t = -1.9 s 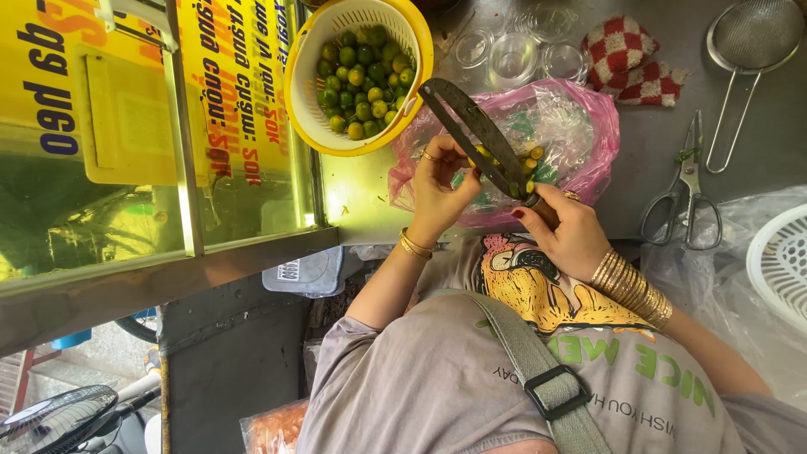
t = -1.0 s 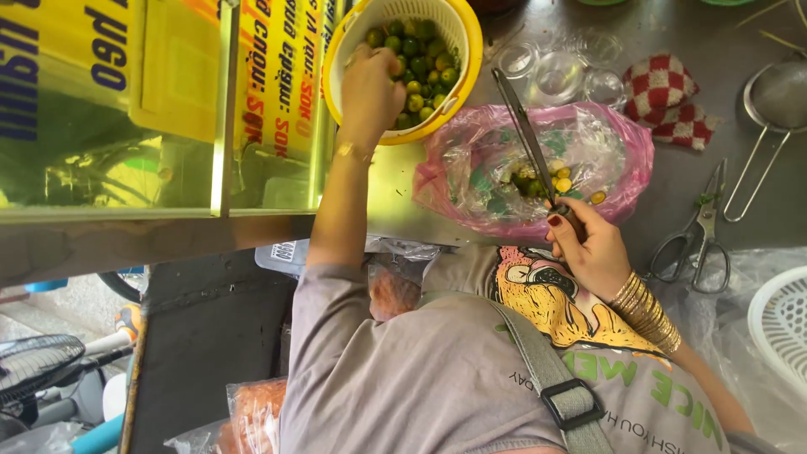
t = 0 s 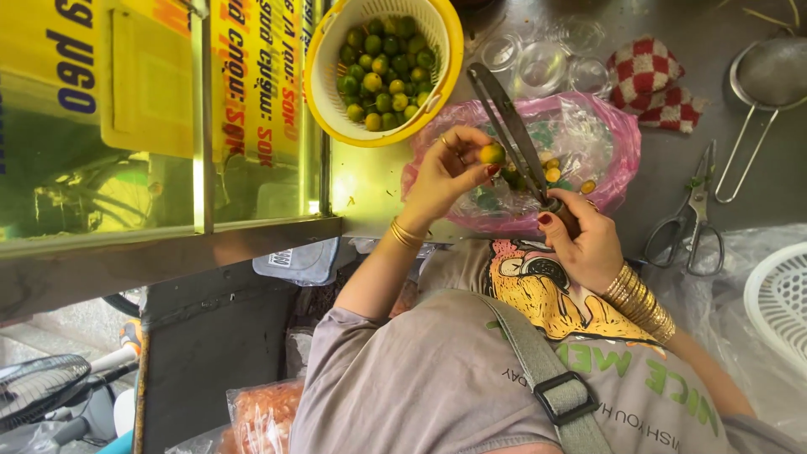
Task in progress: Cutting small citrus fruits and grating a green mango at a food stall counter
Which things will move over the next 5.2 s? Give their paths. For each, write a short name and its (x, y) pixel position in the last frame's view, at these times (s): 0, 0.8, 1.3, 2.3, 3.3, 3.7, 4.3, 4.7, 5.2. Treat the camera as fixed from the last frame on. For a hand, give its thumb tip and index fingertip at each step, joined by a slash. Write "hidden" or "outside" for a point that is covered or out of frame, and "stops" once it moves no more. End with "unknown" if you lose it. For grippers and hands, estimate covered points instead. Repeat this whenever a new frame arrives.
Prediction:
small yellow-green citrus fruit: (492, 154) (521, 192) hidden hidden hidden hidden hidden hidden hidden
small green citrus fruit: hidden hidden hidden (505, 166) (522, 188) (497, 174) hidden hidden hidden
small green citrus fruit: hidden hidden hidden hidden hidden hidden hidden (417, 57) (507, 161)
left hand: (496, 174)/(489, 140) (523, 204)/(514, 182) (410, 68)/(418, 57) (507, 175)/(499, 129) (525, 200)/(515, 179) (497, 187)/(493, 166) (409, 27)/(400, 18) (419, 58)/(421, 46) (507, 173)/(493, 150)

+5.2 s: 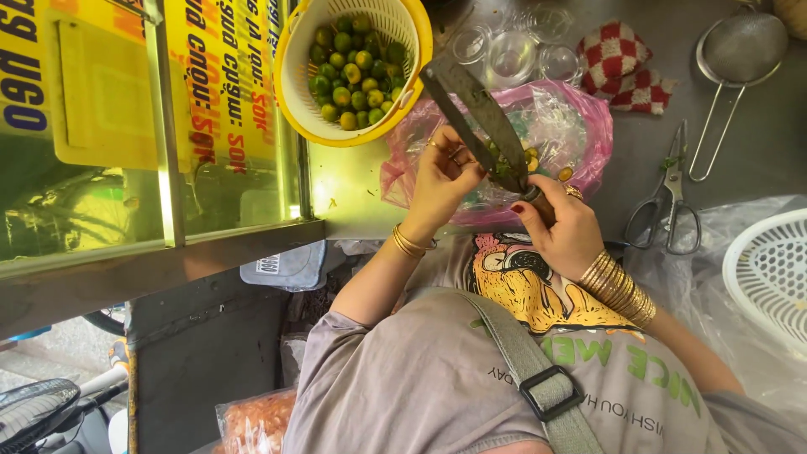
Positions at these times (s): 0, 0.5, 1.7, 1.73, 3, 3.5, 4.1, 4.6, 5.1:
large dark slotted knife: (487, 135) (491, 135) (507, 131) (506, 130) (486, 143) (498, 134) (497, 133) (502, 129) (491, 135)
small green citrus fruit: hidden hidden (384, 65) (390, 74) (487, 176) hidden hidden hidden hidden
left hand: (488, 164)/(473, 142) (487, 175)/(475, 155) (405, 70)/(390, 40) (410, 83)/(400, 57) (492, 191)/(483, 166) (396, 97)/(388, 72) (328, 21)/(346, 22) (328, 87)/(336, 78) (455, 165)/(465, 133)

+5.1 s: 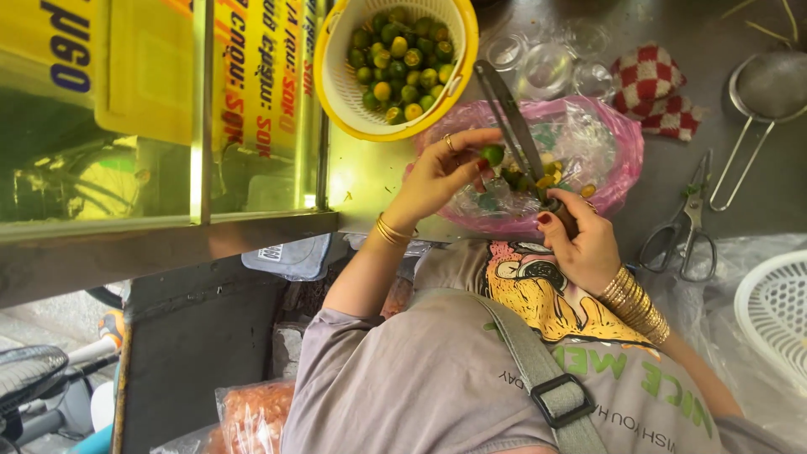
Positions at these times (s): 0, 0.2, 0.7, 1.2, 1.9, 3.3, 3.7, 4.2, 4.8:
large dark slotted knife: (521, 140) (509, 148) (517, 137) (527, 141) (531, 138) (534, 137) (553, 131) (571, 139) (577, 140)
small green citrus fruit: (492, 155) (510, 163) (519, 183) (471, 129) hidden hidden hidden hidden hidden
small green citrus fruit: hidden hidden hidden hidden hidden (536, 189) (409, 81) hidden hidden
left hand: (485, 167)/(498, 135) (505, 179)/(498, 153) (521, 193)/(510, 176) (474, 142)/(466, 125) (369, 72)/(373, 54) (527, 202)/(524, 181) (414, 89)/(403, 73) outside outside
right hand: (543, 214)/(545, 196) (537, 219)/(545, 196) (532, 205)/(542, 186) (546, 207)/(543, 196) (550, 211)/(551, 190) (547, 199)/(542, 190) (563, 200)/(552, 192) (574, 210)/(563, 193) (576, 211)/(565, 195)

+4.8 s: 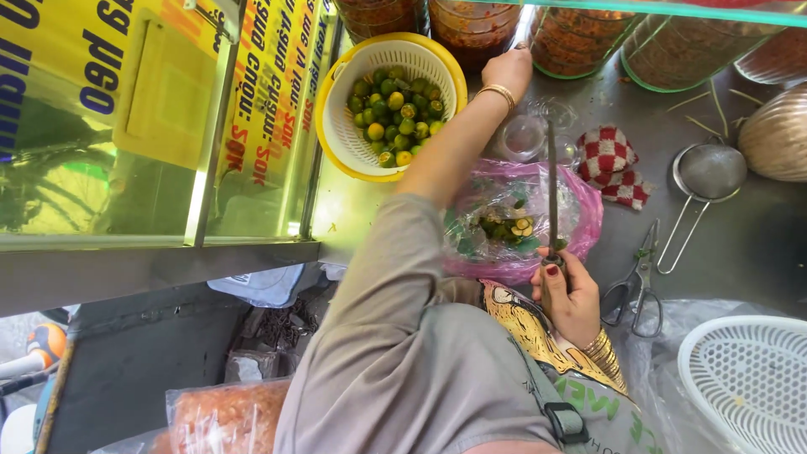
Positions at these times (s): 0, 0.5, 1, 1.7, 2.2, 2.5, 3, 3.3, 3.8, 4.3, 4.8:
large dark slotted knife: (552, 204) (540, 202) (528, 203) (504, 196) (494, 200) (499, 199) (519, 198) (515, 199) (509, 198) (501, 195) (498, 198)
small yellow-green citrus fruit: hidden hidden hidden hidden hidden hidden hidden hidden (437, 163) (494, 223) (492, 225)
left hand: (512, 63)/(520, 61) (361, 85)/(382, 72) (361, 96)/(361, 85) (482, 229)/(483, 197) (492, 236)/(482, 218) (476, 227)/(469, 207) (396, 142)/(396, 124) (353, 102)/(358, 100) (434, 182)/(441, 143) (496, 225)/(490, 205) (492, 236)/(486, 218)
right hand: (549, 267)/(539, 251) (540, 269)/(530, 252) (536, 272)/(525, 254) (519, 267)/(525, 249) (507, 267)/(516, 248) (515, 259)/(512, 249) (528, 268)/(526, 247) (526, 268)/(522, 247) (523, 263)/(519, 251) (515, 266)/(525, 246) (513, 262)/(513, 251)

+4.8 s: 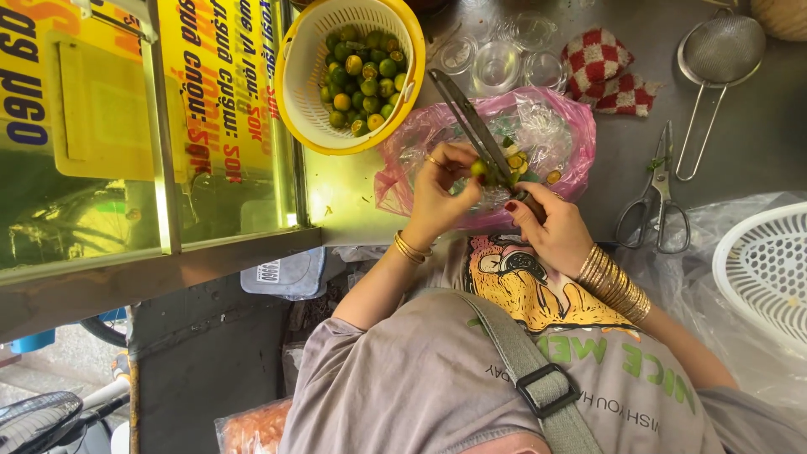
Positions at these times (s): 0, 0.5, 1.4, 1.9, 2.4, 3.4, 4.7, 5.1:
large dark slotted knife: (482, 139) (495, 134) (497, 139) (479, 139) (486, 132) (493, 139) (484, 138) (500, 136)
small yellow-green citrus fruit: (479, 169) (332, 71) hidden hidden hidden hidden hidden hidden
small green citrus fruit: hidden hidden (318, 73) (473, 152) (488, 176) hidden hidden hidden
small green citrus fruit: hidden hidden hidden hidden hidden hidden (485, 189) (340, 100)
left hand: (482, 180)/(471, 163) (340, 70)/(333, 56) (316, 86)/(325, 64) (473, 166)/(462, 142) (490, 191)/(482, 168) (349, 72)/(347, 52) (486, 201)/(480, 177) (348, 96)/(348, 96)
right hand: (511, 203)/(511, 191) (521, 203)/(519, 182) (526, 209)/(523, 185) (509, 208)/(516, 184) (512, 198)/(512, 186) (521, 207)/(515, 189) (514, 205)/(513, 191) (526, 206)/(524, 185)

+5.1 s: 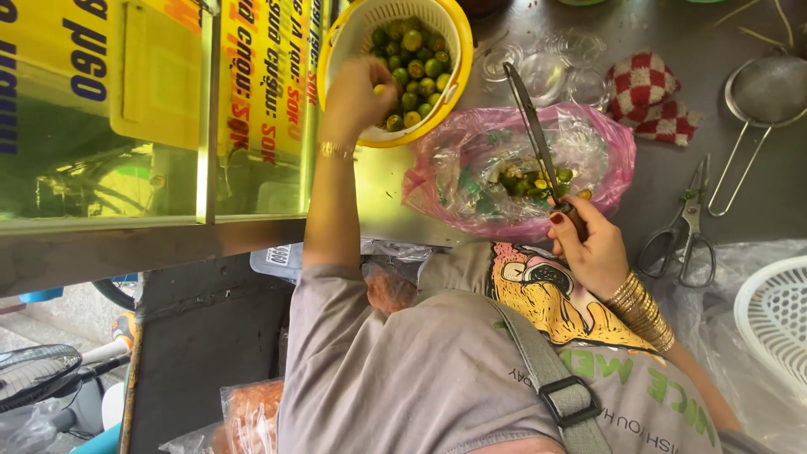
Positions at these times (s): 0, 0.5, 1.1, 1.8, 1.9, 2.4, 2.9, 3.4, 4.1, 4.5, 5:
large dark slotted knife: (538, 145) (538, 147) (517, 150) (538, 146) (535, 147) (543, 148) (514, 155) (523, 149) (529, 151) (522, 156) (529, 150)
small green citrus fruit: hidden (393, 33) (516, 164) hidden hidden hidden hidden hidden hidden hidden hidden
small green citrus fruit: hidden hidden hidden hidden hidden (393, 30) (505, 168) (525, 202) (499, 179) hidden hidden
left hand: (389, 87)/(390, 88) (400, 33)/(394, 23) (512, 183)/(506, 158) (389, 114)/(382, 96) (377, 82)/(378, 66) (396, 37)/(393, 21) (507, 183)/(503, 158) (533, 212)/(525, 193) (498, 193)/(499, 173) (380, 62)/(394, 57) (421, 114)/(427, 96)
right hand: (556, 218)/(555, 197) (558, 223)/(562, 199) (538, 222)/(552, 198) (555, 220)/(552, 200) (554, 220)/(554, 199) (560, 223)/(557, 200) (539, 226)/(550, 202) (537, 214)/(542, 196) (548, 214)/(543, 207) (546, 223)/(541, 204) (549, 223)/(552, 198)

